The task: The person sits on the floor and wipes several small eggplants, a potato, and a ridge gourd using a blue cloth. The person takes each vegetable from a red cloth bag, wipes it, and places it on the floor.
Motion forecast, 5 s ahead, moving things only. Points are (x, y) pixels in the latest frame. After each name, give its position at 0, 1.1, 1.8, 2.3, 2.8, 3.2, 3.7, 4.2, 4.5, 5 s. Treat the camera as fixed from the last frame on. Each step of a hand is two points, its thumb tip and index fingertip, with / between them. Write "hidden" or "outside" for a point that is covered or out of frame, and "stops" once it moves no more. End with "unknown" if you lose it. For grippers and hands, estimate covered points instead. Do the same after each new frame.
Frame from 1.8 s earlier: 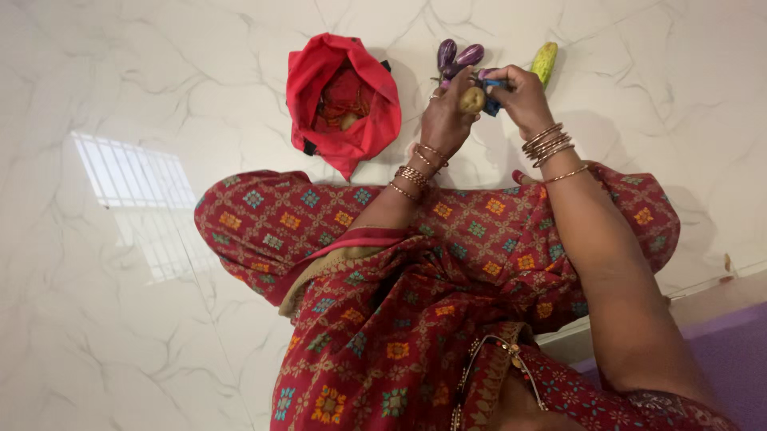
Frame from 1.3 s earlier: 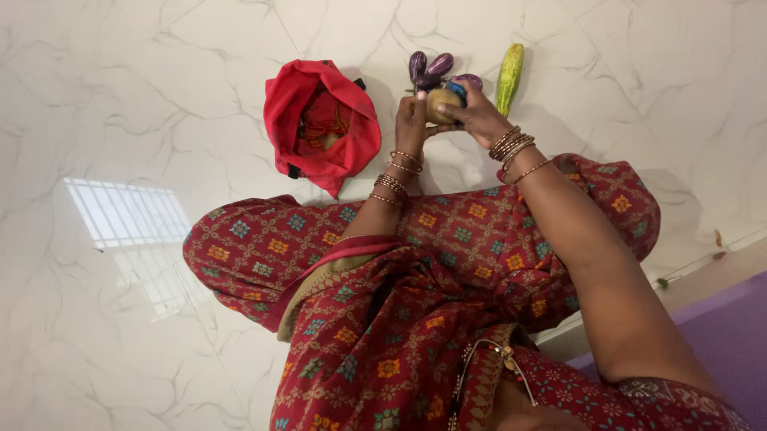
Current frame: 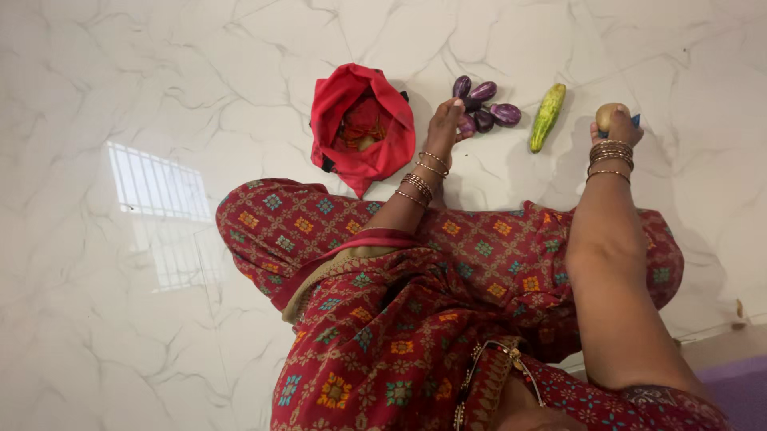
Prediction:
small oval potato: (366, 142) (366, 142) (366, 142) (366, 142) (366, 142) (366, 142) hidden hidden hidden (420, 83)
blue cloth: (633, 121) (638, 117) (636, 118) (637, 106) (629, 112) (631, 114) (639, 114) (650, 107) (650, 104) (623, 72)
red cloth bag: (362, 127) (362, 127) (362, 127) (362, 127) (352, 132) (346, 130) (353, 133) stops
left hand: (459, 103)/(462, 100) (452, 97)/(456, 92) (455, 98)/(460, 94) (452, 74)/(455, 77) (350, 61)/(354, 66) (350, 111)/(346, 119) (367, 145)/(362, 143) (367, 146)/(362, 144) (363, 134)/(361, 132) (419, 89)/(420, 73)
right hand: (621, 97)/(633, 113) (623, 98)/(637, 114) (618, 100)/(637, 113) (611, 100)/(642, 101) (601, 111)/(630, 105) (609, 106)/(635, 105) (639, 106)/(640, 107) (662, 110)/(660, 100) (665, 103)/(665, 91) (626, 70)/(629, 54)

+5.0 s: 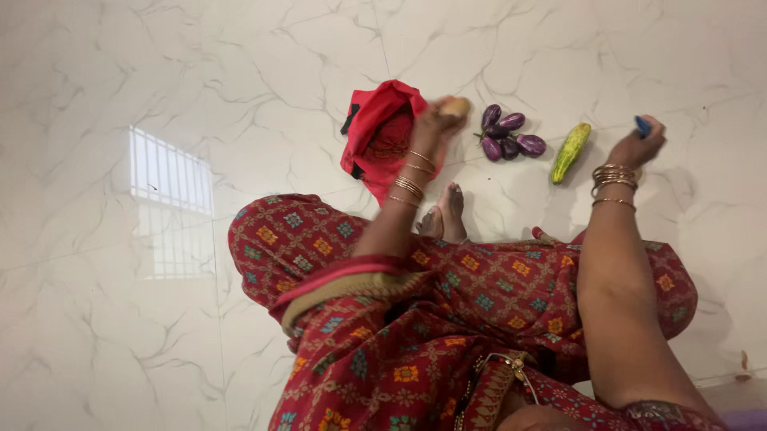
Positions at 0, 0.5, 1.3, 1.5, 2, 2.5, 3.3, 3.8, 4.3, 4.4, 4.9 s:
small oval potato: (453, 108) hidden hidden hidden hidden (523, 168) (506, 155) (527, 166) (511, 152) (513, 154) (525, 168)
blue cloth: (642, 126) (502, 169) (532, 146) (522, 148) (514, 149) (526, 151) (515, 149) (534, 148) (523, 148) (525, 150) (537, 149)
left hand: (451, 113)/(453, 99) (498, 158)/(513, 159) (526, 161)/(524, 162) (512, 155)/(507, 157) (510, 161)/(505, 154) (528, 174)/(521, 156) (515, 160)/(501, 148) (530, 179)/(523, 147) (522, 161)/(504, 146) (521, 163)/(506, 147) (524, 188)/(526, 151)
right hand: (644, 124)/(650, 110) (501, 174)/(497, 160) (534, 146)/(518, 145) (527, 152)/(514, 143) (519, 157)/(517, 142) (539, 146)/(520, 142) (528, 153)/(511, 147) (554, 144)/(525, 140) (536, 150)/(521, 151) (536, 150)/(520, 150) (556, 143)/(531, 136)

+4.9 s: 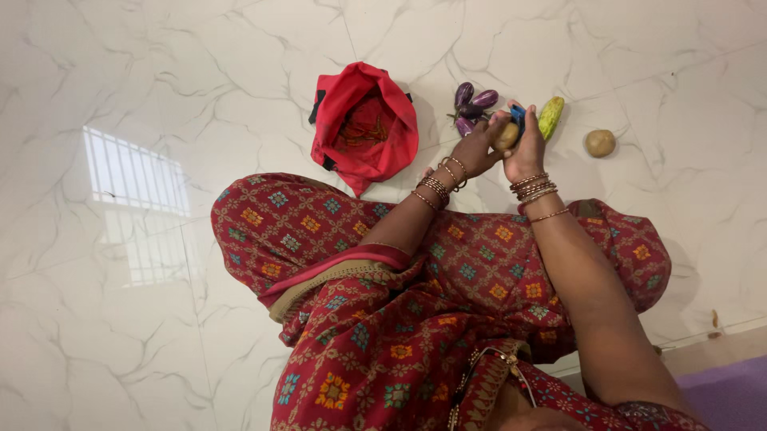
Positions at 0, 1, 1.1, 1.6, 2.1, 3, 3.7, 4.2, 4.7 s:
small oval potato: (506, 135) (508, 131) (503, 128) (497, 126) (503, 126) (509, 135) (485, 103) (490, 118) (470, 115)
blue cloth: (516, 115) (518, 108) (513, 109) (516, 117) (517, 107) (519, 112) (499, 105) (499, 103) (478, 108)
left hand: (506, 156)/(506, 118) (511, 148)/(507, 112) (507, 143)/(501, 109) (501, 135)/(494, 110) (494, 128)/(497, 108) (510, 145)/(512, 117) (481, 108)/(483, 98) (497, 126)/(493, 111) (480, 109)/(468, 116)
right hand: (535, 107)/(510, 102) (527, 107)/(511, 103) (522, 109)/(506, 104) (511, 113)/(500, 112) (522, 107)/(509, 98) (539, 99)/(514, 94) (500, 118)/(499, 98) (502, 118)/(493, 107) (482, 120)/(478, 115)

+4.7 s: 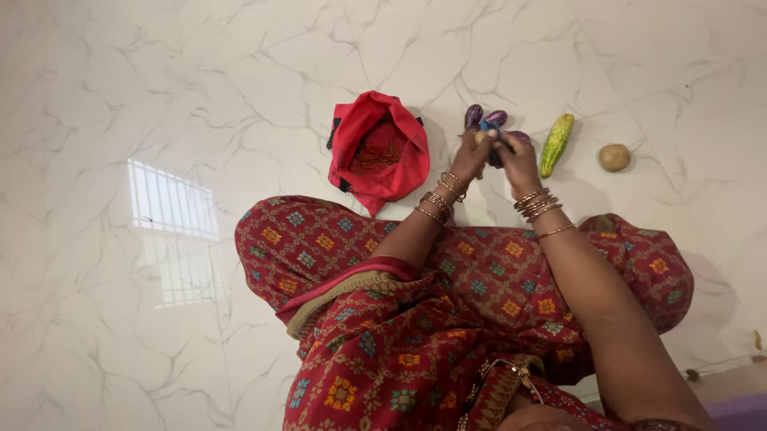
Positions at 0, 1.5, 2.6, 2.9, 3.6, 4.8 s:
small oval potato: (483, 139) (496, 144) (493, 139) (503, 140) (504, 138) (497, 138)
blue cloth: (490, 132) (508, 142) (505, 148) (518, 139) (519, 138) (513, 145)
left hand: (493, 133)/(482, 139) (506, 150)/(496, 141) (485, 135)/(492, 133) (506, 149)/(505, 132) (510, 156)/(501, 123) (506, 154)/(488, 132)
right hand: (494, 143)/(491, 138) (509, 141)/(511, 140) (508, 141)/(508, 138) (524, 133)/(521, 131) (522, 134)/(522, 130) (515, 135)/(515, 134)

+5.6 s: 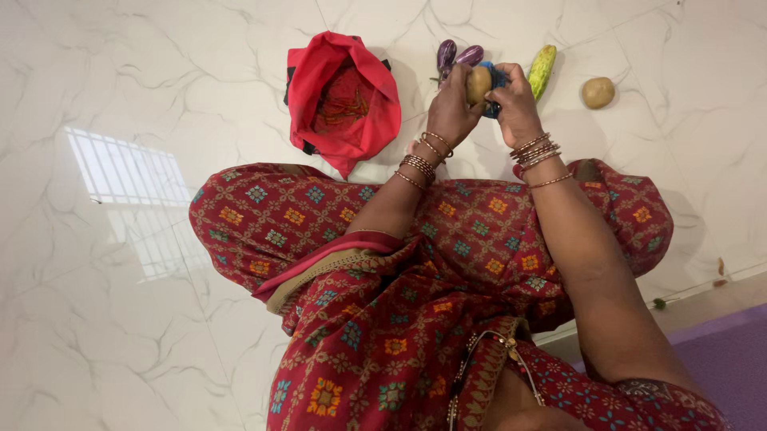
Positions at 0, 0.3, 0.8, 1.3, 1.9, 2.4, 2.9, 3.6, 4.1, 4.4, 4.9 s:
small oval potato: (478, 85) (479, 86) (480, 86) (480, 81) (477, 79) (475, 76) (479, 82) (480, 82) (482, 83) (481, 84) (490, 95)
blue cloth: (495, 85) (495, 83) (497, 83) (498, 86) (501, 81) (499, 80) (502, 82) (503, 83) (505, 82) (503, 83) (501, 103)
left hand: (482, 101)/(469, 70) (484, 105)/(471, 74) (488, 105)/(471, 72) (492, 103)/(479, 62) (480, 95)/(478, 61) (479, 90)/(476, 61) (484, 101)/(480, 61) (485, 100)/(481, 61) (485, 102)/(481, 60) (486, 104)/(482, 59) (492, 119)/(492, 74)
right hand: (489, 90)/(493, 69) (491, 94)/(491, 71) (493, 99)/(491, 70) (497, 82)/(495, 70) (502, 75)/(498, 70) (491, 86)/(492, 75) (488, 93)/(495, 74) (491, 93)/(496, 76) (497, 89)/(499, 75) (494, 81)/(496, 74) (499, 79)/(492, 79)

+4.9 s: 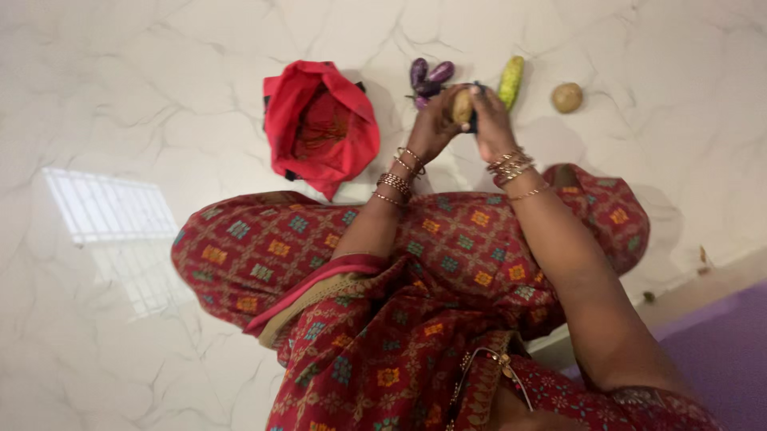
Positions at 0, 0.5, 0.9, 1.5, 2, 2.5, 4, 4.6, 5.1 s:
small oval potato: (463, 107) (550, 104) (555, 111) (558, 121) (561, 131) stops
blue cloth: (475, 113) (566, 105) (572, 117) (579, 107) (526, 102) (522, 103) hidden (501, 111) (546, 84)
red cloth bag: (320, 126) (320, 126) (320, 126) (320, 126) (320, 126) (320, 126) (320, 126) (292, 134) (263, 143)
yellow-green gourd: (511, 84) (511, 84) (511, 84) (511, 84) (511, 84) (500, 80) (490, 105) (481, 94) (466, 93)
bunch of small purple eggplants: (430, 81) (430, 81) (430, 81) (430, 81) (423, 85) (426, 73) (405, 103) (411, 96) (411, 96)
left hand: (468, 129)/(463, 85) (465, 136)/(458, 102) (459, 143)/(455, 116) (432, 121)/(432, 95) (459, 125)/(451, 76) (455, 104)/(451, 80) (423, 126)/(412, 98) (360, 115)/(341, 85) (312, 122)/(299, 109)
right hand: (470, 90)/(463, 90) (543, 97)/(557, 97) (570, 109)/(564, 109) (581, 104)/(597, 102) (523, 96)/(534, 94) (516, 100)/(526, 93) (472, 115)/(504, 101) (485, 103)/(507, 102) (541, 80)/(553, 65)

